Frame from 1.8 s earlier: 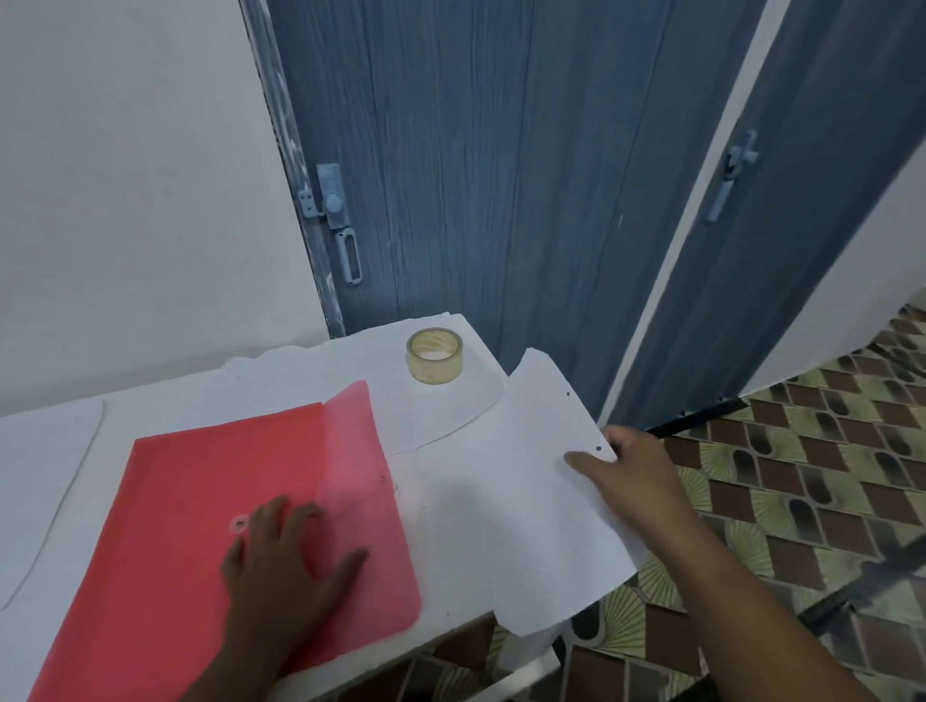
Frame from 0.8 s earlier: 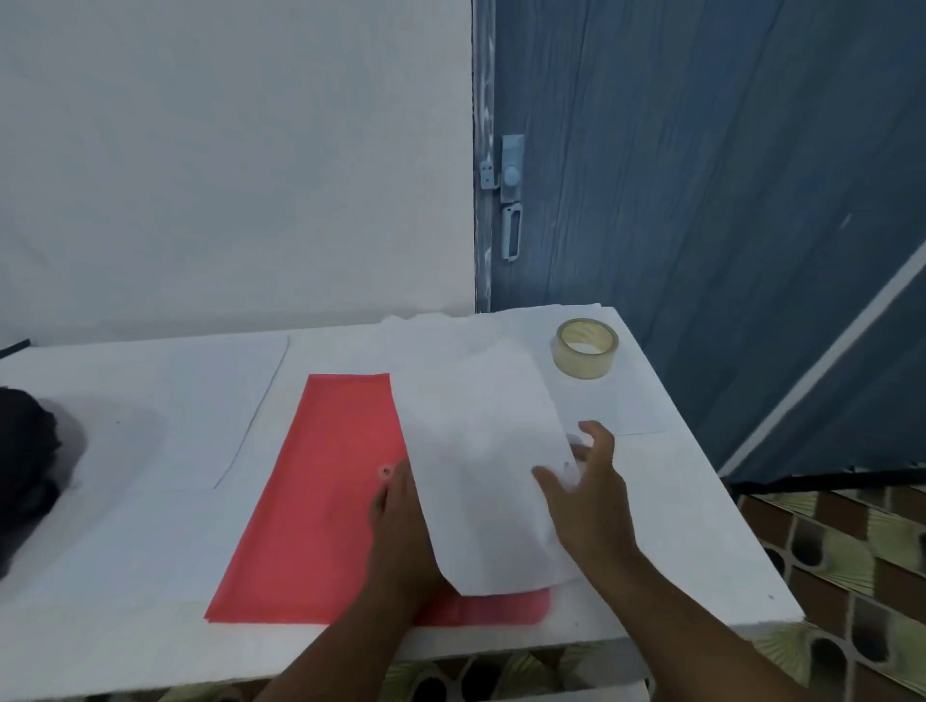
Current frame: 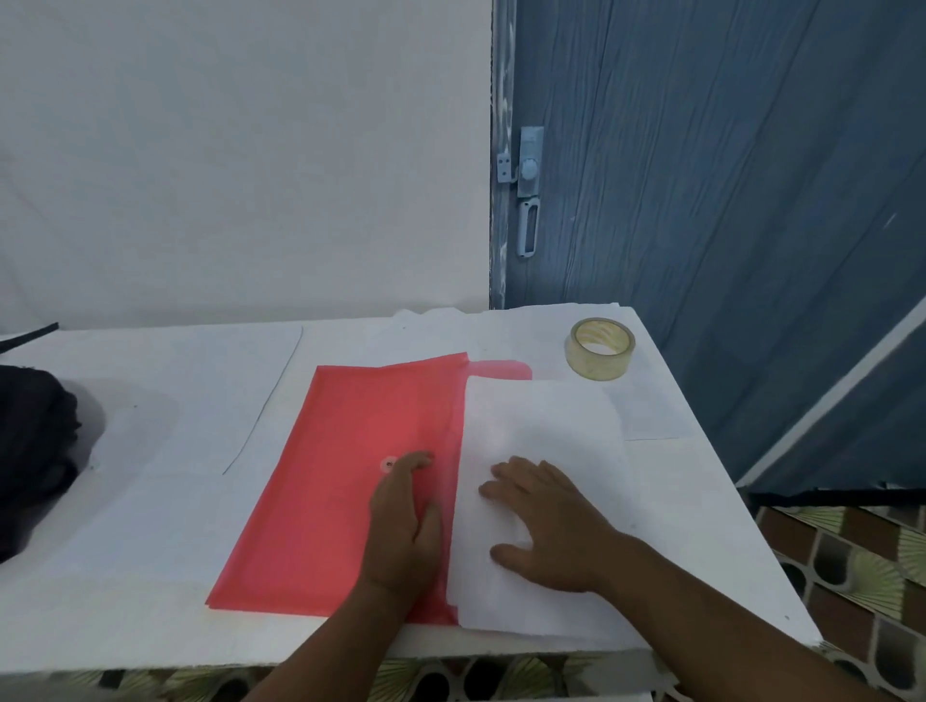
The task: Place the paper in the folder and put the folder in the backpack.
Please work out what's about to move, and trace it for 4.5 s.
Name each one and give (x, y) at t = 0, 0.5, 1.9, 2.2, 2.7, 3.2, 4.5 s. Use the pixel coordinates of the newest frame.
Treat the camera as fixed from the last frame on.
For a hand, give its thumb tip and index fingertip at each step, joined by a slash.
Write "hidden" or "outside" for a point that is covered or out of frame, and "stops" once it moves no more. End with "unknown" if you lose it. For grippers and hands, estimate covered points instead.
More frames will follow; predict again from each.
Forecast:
white paper sheet: (543, 499) (501, 470) (405, 486) (373, 479) (361, 480) (361, 478) (344, 482)
left hand: (430, 501)/(432, 460) (442, 501)/(431, 457) (278, 512)/(285, 461) (281, 511)/(283, 461) (280, 513)/(282, 467) (283, 514)/(282, 468) (277, 514)/(278, 477)
right hand: (490, 544)/(479, 479) (437, 519)/(436, 456) (452, 506)/(441, 454) (419, 493)/(444, 436) (412, 500)/(444, 445) (443, 501)/(431, 442) (402, 509)/(417, 488)

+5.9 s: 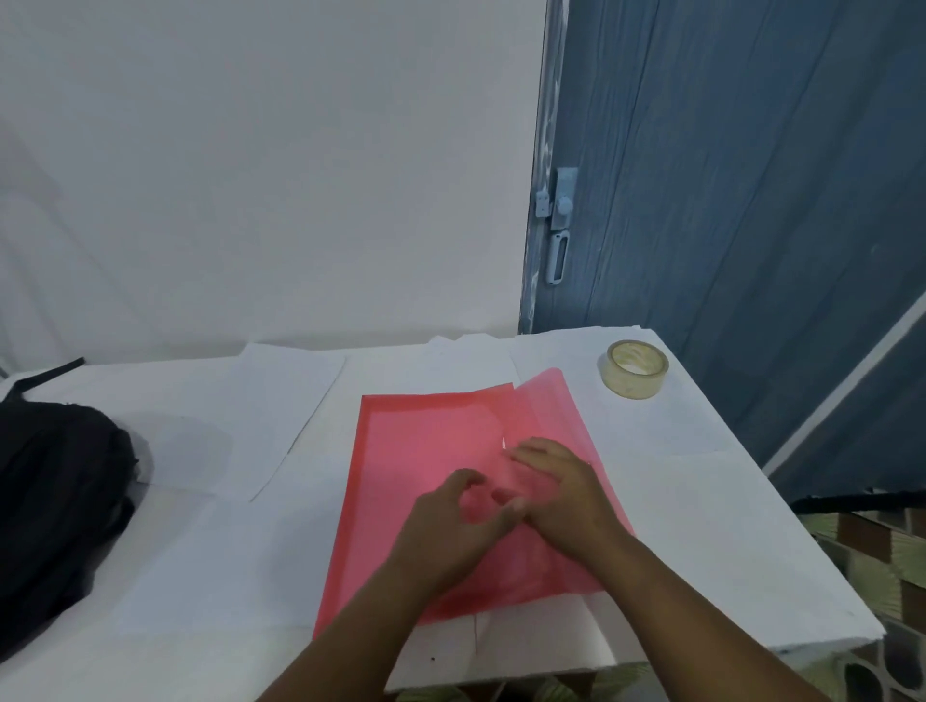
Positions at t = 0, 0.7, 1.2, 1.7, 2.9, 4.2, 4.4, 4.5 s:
red plastic folder: (463, 492) (372, 395) (288, 501) (245, 509) (361, 496) (336, 494) stops
white paper sheet: (431, 485) (335, 387) (258, 499) (232, 510) (320, 501) stops
white paper sheet: (470, 362) (470, 362) (470, 362) (445, 413) (576, 325) (507, 473) (490, 478) (490, 476)
left hand: (532, 502)/(494, 480) (339, 383)/(329, 402) (292, 485)/(295, 480) (308, 479)/(313, 493) (447, 485)/(459, 469) (396, 486)/(402, 466) (398, 485)/(397, 463) (399, 484)/(396, 461)
right hand: (500, 497)/(504, 448) (486, 372)/(491, 337) (447, 455)/(457, 430) (506, 457)/(500, 441) (618, 363)/(601, 342) (472, 506)/(443, 484) (449, 506)/(426, 486) (432, 530)/(425, 489)

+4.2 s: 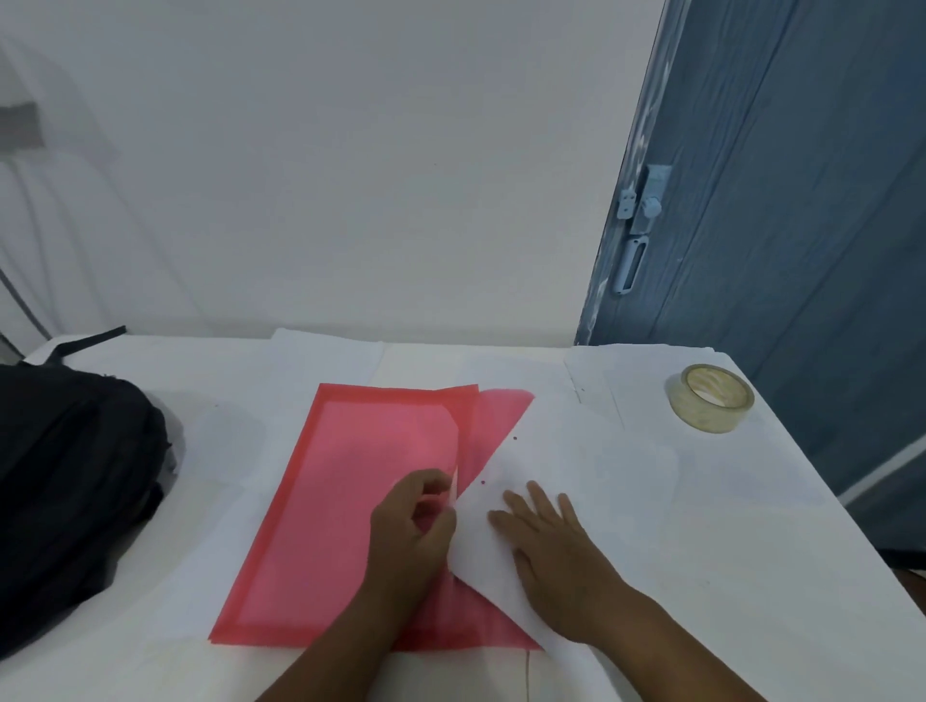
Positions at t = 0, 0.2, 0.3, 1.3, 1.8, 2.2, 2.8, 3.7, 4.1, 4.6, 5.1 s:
red plastic folder: (379, 510) (377, 508) (377, 509) (429, 496) (430, 493) (426, 494) (424, 498) (423, 498) (365, 497) stops
white paper sheet: (572, 507) (551, 510) (551, 507) (500, 495) (472, 494) (459, 496) (445, 496) (409, 494) (359, 496) stops
white paper sheet: (499, 369) (499, 369) (499, 369) (499, 369) (499, 369) (499, 369) (499, 369) (499, 369) (499, 369) (521, 443) (532, 448)
left hand: (446, 509)/(452, 485) (448, 507)/(448, 482) (449, 506)/(448, 480) (489, 499)/(489, 486) (493, 499)/(496, 494) (486, 499)/(488, 488) (491, 501)/(490, 496) (481, 493)/(486, 496) (442, 495)/(448, 493) (444, 485)/(436, 464) (441, 482)/(450, 480)
right hand: (531, 541)/(492, 507) (502, 537)/(474, 509) (480, 561)/(472, 511) (473, 537)/(477, 480) (480, 530)/(470, 485) (494, 519)/(494, 485) (502, 531)/(501, 508) (477, 533)/(449, 483) (538, 467)/(561, 445) (523, 494)/(546, 474) (567, 445)/(617, 424)

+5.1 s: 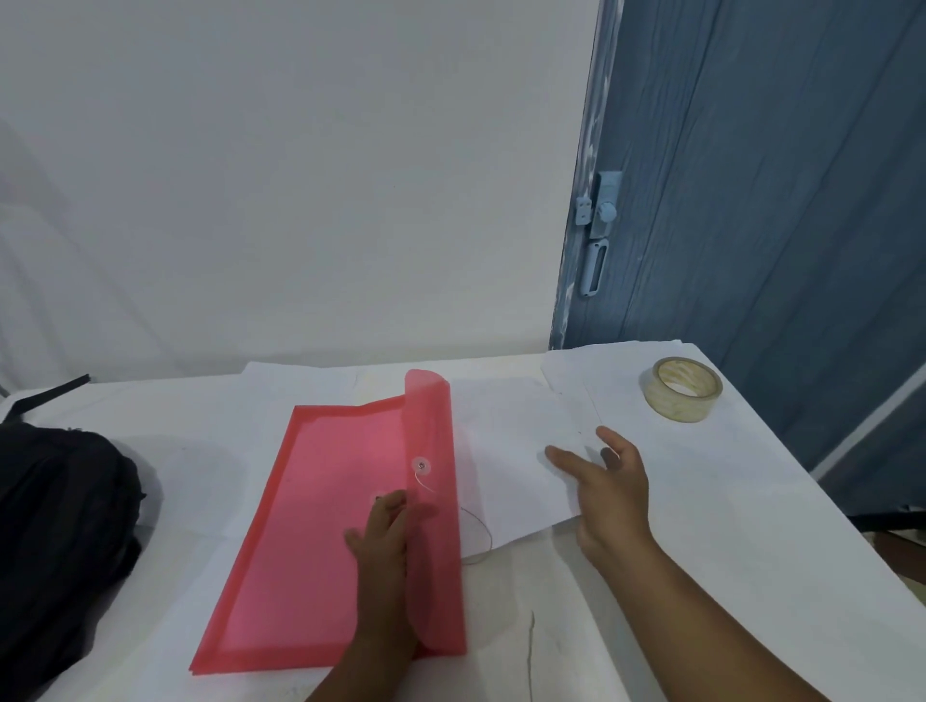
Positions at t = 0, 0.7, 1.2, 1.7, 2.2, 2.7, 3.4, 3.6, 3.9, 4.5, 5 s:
red plastic folder: (347, 528) (379, 525) (369, 526) (378, 523) (375, 524) (376, 523) (391, 517) (391, 514) (391, 512) (395, 504) (401, 508)
white paper sheet: (509, 460) (604, 369) (513, 463) (533, 472) (513, 484) (518, 475) (506, 519) (485, 516) (471, 513) (466, 497) (424, 501)
left hand: (427, 502)/(436, 499) (454, 530)/(484, 513) (442, 547)/(457, 514) (406, 528)/(436, 528) (426, 528)/(423, 507) (428, 528)/(443, 514) (437, 522)/(452, 505) (442, 522)/(455, 517) (449, 525)/(432, 516) (451, 515)/(448, 530) (449, 511)/(452, 525)
right hand: (548, 451)/(594, 425) (653, 400)/(647, 367) (554, 499)/(558, 458) (580, 520)/(588, 466) (559, 517)/(560, 471) (561, 493)/(553, 464) (452, 589)/(438, 523) (441, 592)/(424, 530) (480, 516)/(481, 477) (477, 552)/(469, 519) (435, 529)/(421, 477)

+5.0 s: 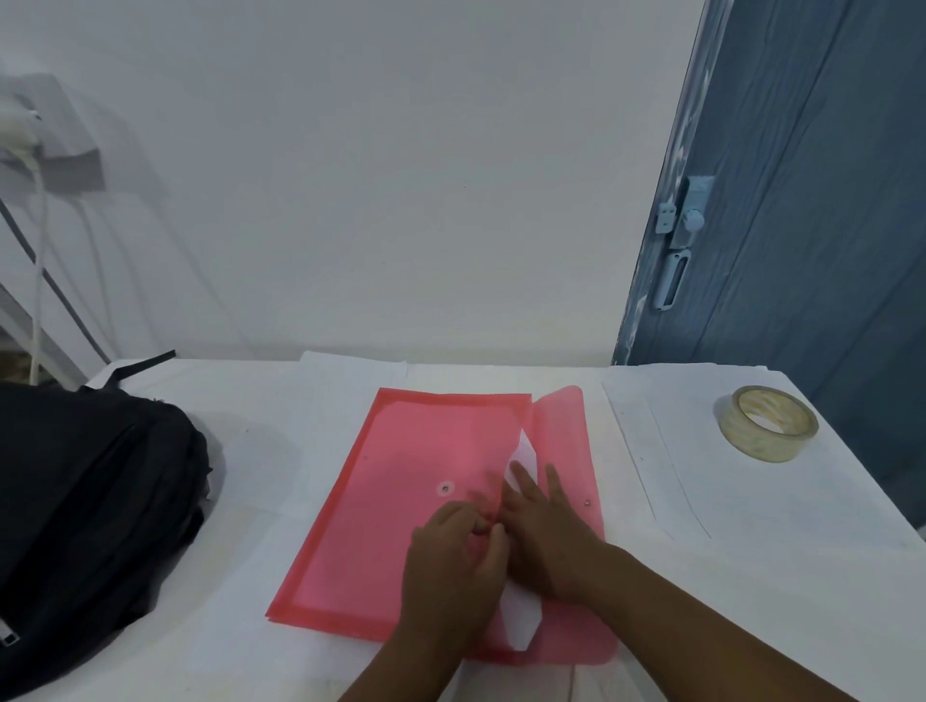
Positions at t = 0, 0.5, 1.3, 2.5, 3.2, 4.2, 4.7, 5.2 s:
red plastic folder: (446, 517) (446, 517) (487, 503) (490, 519) (508, 522) (514, 524) (453, 505) (459, 506)
white paper sheet: (470, 514) (449, 517) (453, 501) (451, 514) (435, 498) stops
white paper sheet: (750, 459) (750, 459) (750, 459) (750, 459) (735, 464) (789, 366) (580, 427) (633, 461)
roll of clear tape: (768, 423) (768, 423) (768, 423) (754, 504) (737, 596) stops
left hand: (495, 528)/(497, 542) (493, 528)/(490, 542) (532, 509)/(537, 519) (592, 551)/(570, 541) (627, 560)/(588, 560) (650, 575)/(563, 489) (627, 579)/(567, 510) (535, 563)/(519, 476)
right hand: (479, 543)/(467, 485) (492, 533)/(494, 482) (522, 570)/(528, 529) (776, 545)/(773, 544) (800, 546)/(800, 529) (840, 406)/(872, 368) (643, 502)/(678, 476) (645, 542)/(689, 511)

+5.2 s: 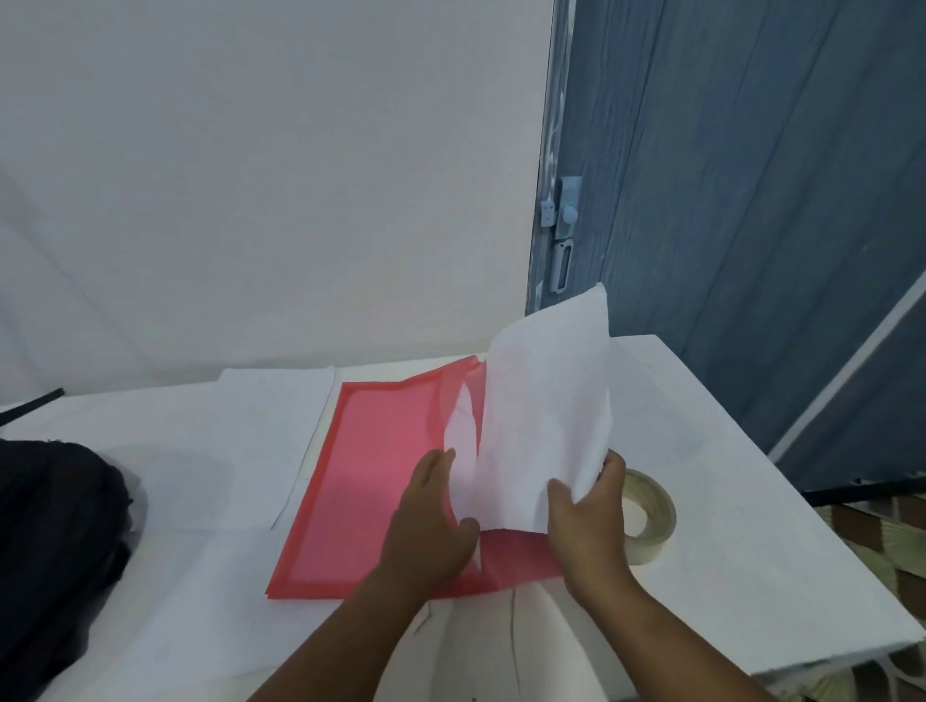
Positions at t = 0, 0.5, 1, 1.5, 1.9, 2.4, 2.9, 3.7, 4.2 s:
red plastic folder: (398, 485) (401, 493) (403, 497) (405, 486) (411, 482) (417, 480) (420, 476) (429, 469) (426, 464)
white paper sheet: (543, 420) (518, 469) (518, 492) (493, 489) (476, 485) (447, 483) (445, 481) (411, 473) (404, 467)
left hand: (471, 520)/(449, 449) (463, 519)/(446, 451) (452, 514)/(453, 505) (458, 507)/(449, 508) (458, 497)/(459, 496) (458, 492)/(457, 485) (453, 491)/(450, 500) (466, 477)/(471, 486) (461, 476)/(469, 485)
right hand: (556, 481)/(586, 448) (527, 551)/(552, 494) (487, 572)/(487, 544) (473, 536)/(473, 483) (460, 562)/(447, 490) (461, 506)/(470, 453) (462, 503)/(473, 448) (487, 502)/(466, 472) (474, 505)/(456, 467)

